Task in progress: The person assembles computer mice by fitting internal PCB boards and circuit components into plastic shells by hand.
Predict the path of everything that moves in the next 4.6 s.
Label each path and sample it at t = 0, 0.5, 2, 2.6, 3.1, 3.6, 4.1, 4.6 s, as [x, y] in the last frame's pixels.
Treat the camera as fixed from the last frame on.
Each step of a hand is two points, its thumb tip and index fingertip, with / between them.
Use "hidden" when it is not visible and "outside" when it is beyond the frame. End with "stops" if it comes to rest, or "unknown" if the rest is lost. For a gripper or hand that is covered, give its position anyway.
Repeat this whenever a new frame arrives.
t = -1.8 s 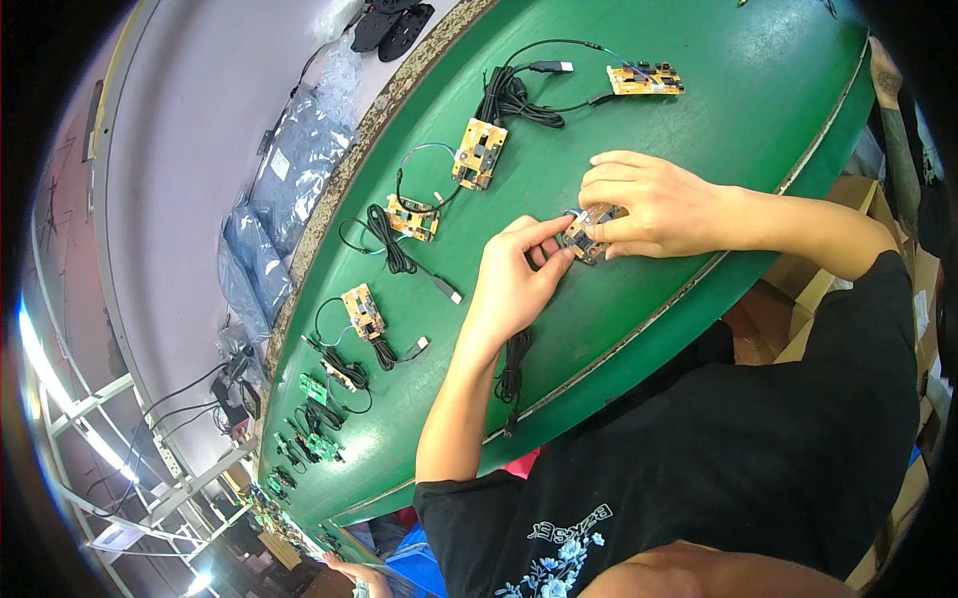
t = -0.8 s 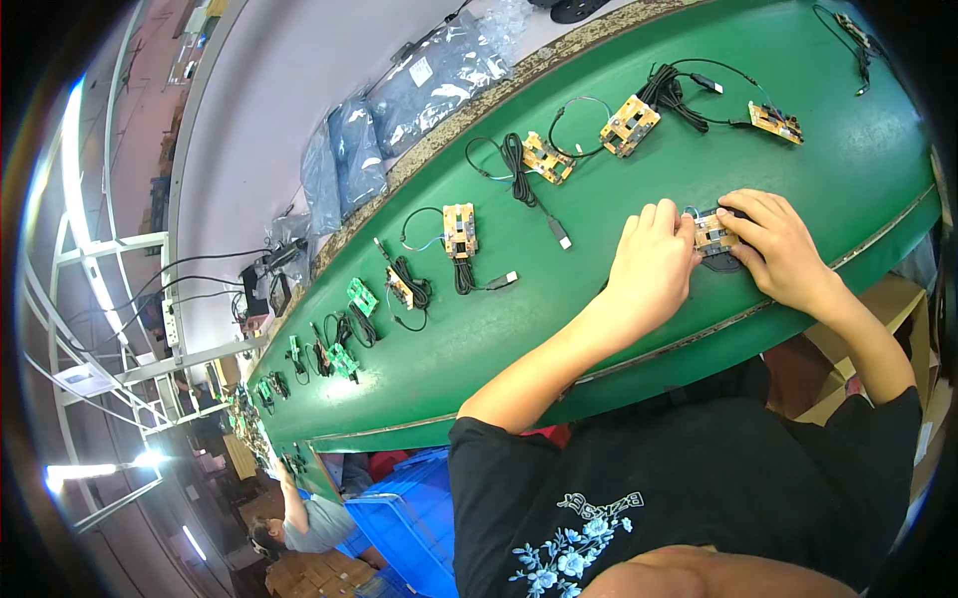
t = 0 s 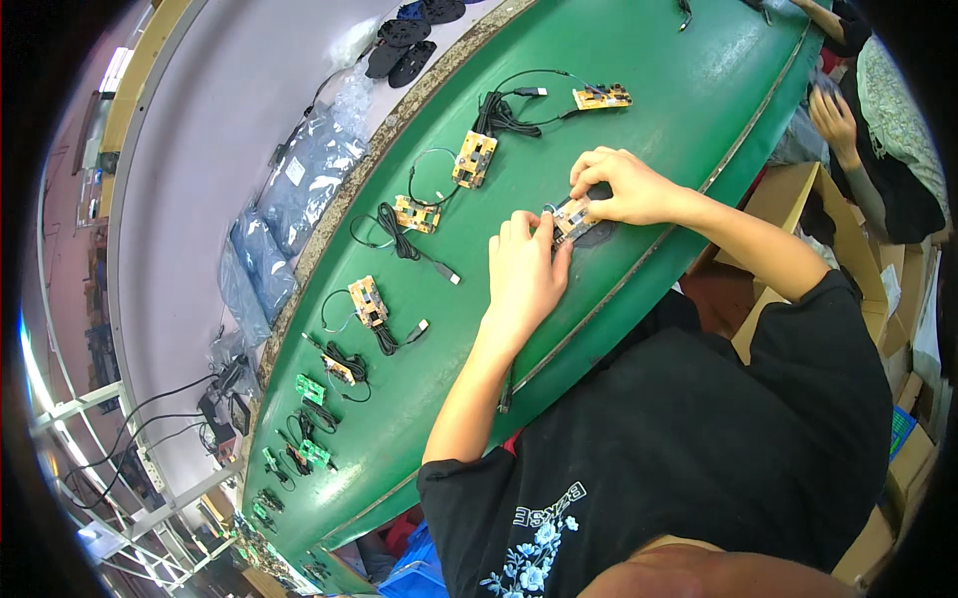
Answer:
right hand: [589, 212]/[584, 199] [603, 224]/[580, 208] [566, 220]/[570, 210] [591, 216]/[574, 202] [589, 218]/[582, 206] [600, 227]/[579, 208] [563, 203]/[539, 204] [564, 212]/[560, 209]

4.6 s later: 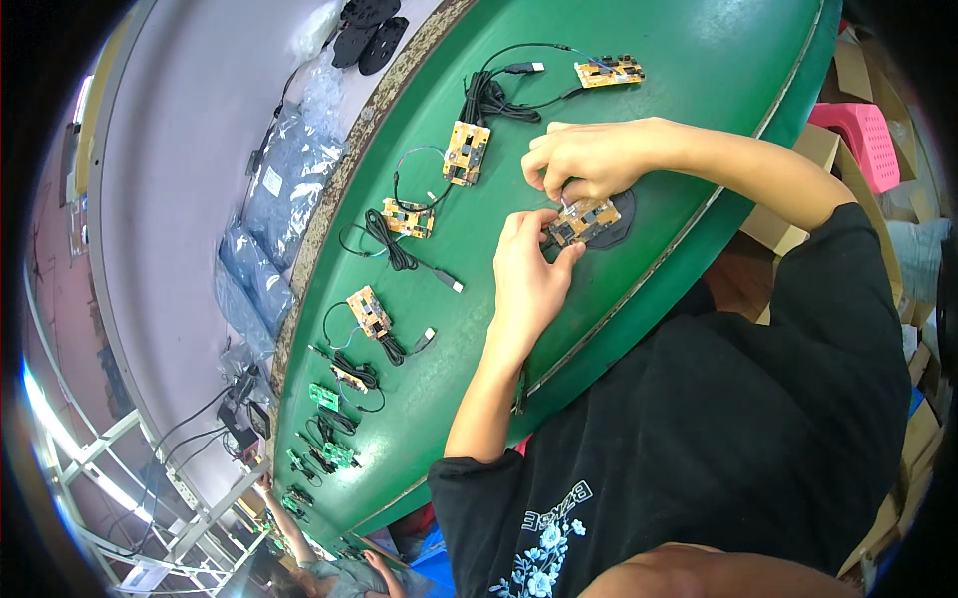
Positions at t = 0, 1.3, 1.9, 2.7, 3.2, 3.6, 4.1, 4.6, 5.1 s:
blue-grey plastic package with white label: [295, 179] [295, 179] [295, 179] [295, 179] [295, 179] [295, 179] [295, 179] [295, 179] [313, 158]
left hand: [579, 247]/[553, 213] [576, 251]/[562, 219] [576, 246]/[562, 218] [561, 232]/[538, 201] [468, 315]/[440, 300] [489, 329]/[459, 318] [526, 392]/[494, 372] [592, 475]/[566, 468] [606, 479]/[585, 480]
right hand: [571, 204]/[568, 200] [606, 215]/[602, 199] [603, 211]/[603, 198] [596, 215]/[574, 185] [632, 218]/[626, 180] [653, 238]/[649, 205] [658, 205]/[647, 166] [331, 135]/[321, 113] [333, 121]/[345, 88]

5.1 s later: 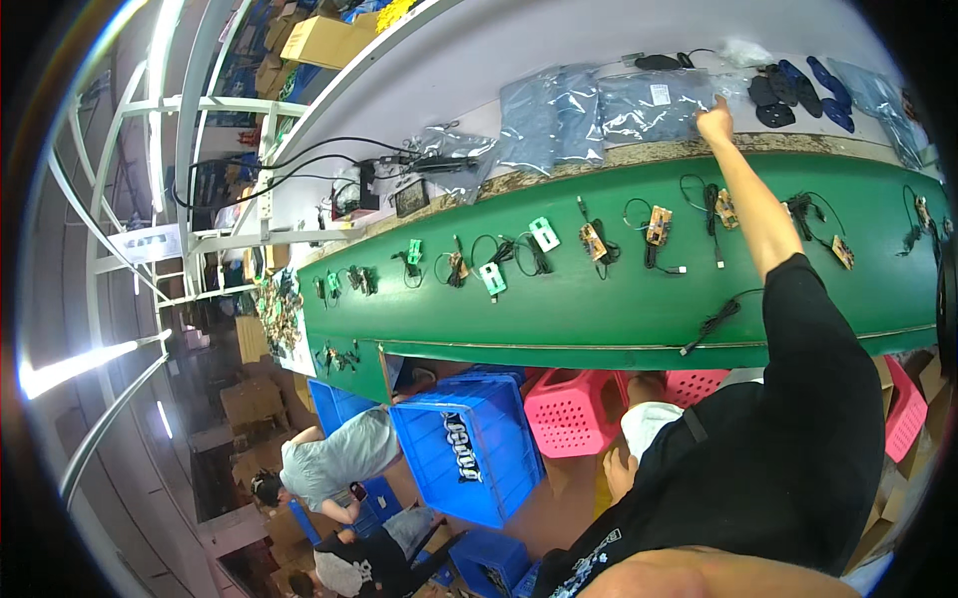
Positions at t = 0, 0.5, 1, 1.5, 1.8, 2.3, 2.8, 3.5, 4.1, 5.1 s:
blue-grey plastic package with white label: [659, 108] [628, 119] [631, 109] [654, 108] stops
left hand: [632, 454]/[614, 446] [623, 439]/[608, 425] [628, 389]/[619, 371] [623, 414]/[611, 397] [624, 391]/[618, 378] [619, 361]/[615, 351] [625, 365]/[623, 360] [601, 178]/[550, 142] [554, 164]/[537, 145] [547, 175]/[537, 156]
right hand: [688, 103]/[706, 92] [628, 148]/[635, 143] [627, 135]/[630, 129] [710, 135]/[708, 135] [705, 206]/[693, 196] [736, 75]/[734, 52] [777, 59]/[776, 51] [744, 251]/[742, 239] [759, 261]/[758, 252] [759, 259]/[757, 253]

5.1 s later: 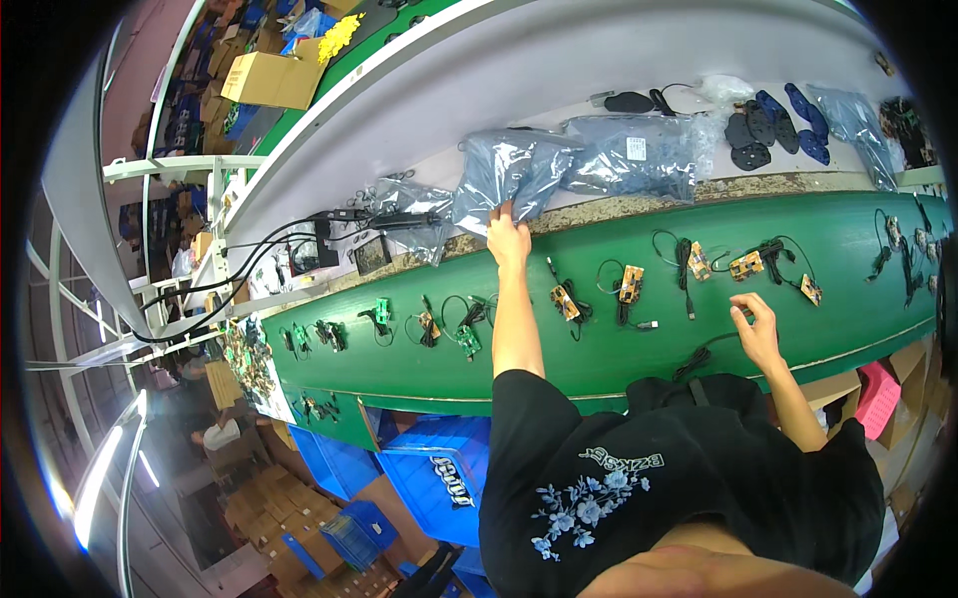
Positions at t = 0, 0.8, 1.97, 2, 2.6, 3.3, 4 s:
blue-grey plastic package: [512, 175] [512, 180] [503, 177] [492, 179] [478, 190] [492, 175] [596, 214]
black smartphone: hidden hidden [518, 134] [518, 134] [518, 134] [571, 136] [882, 372]
left hand: [518, 220]/[507, 200] [510, 233]/[499, 212] [494, 225]/[484, 209] [490, 224]/[482, 208] [483, 226]/[481, 217] [504, 208]/[497, 201] [608, 132]/[606, 103]
right hand: [735, 308]/[734, 301] [726, 316]/[724, 307] [736, 317]/[737, 309] [735, 316]/[737, 308] [707, 289]/[705, 283] [582, 153]/[585, 145] [898, 354]/[899, 309]

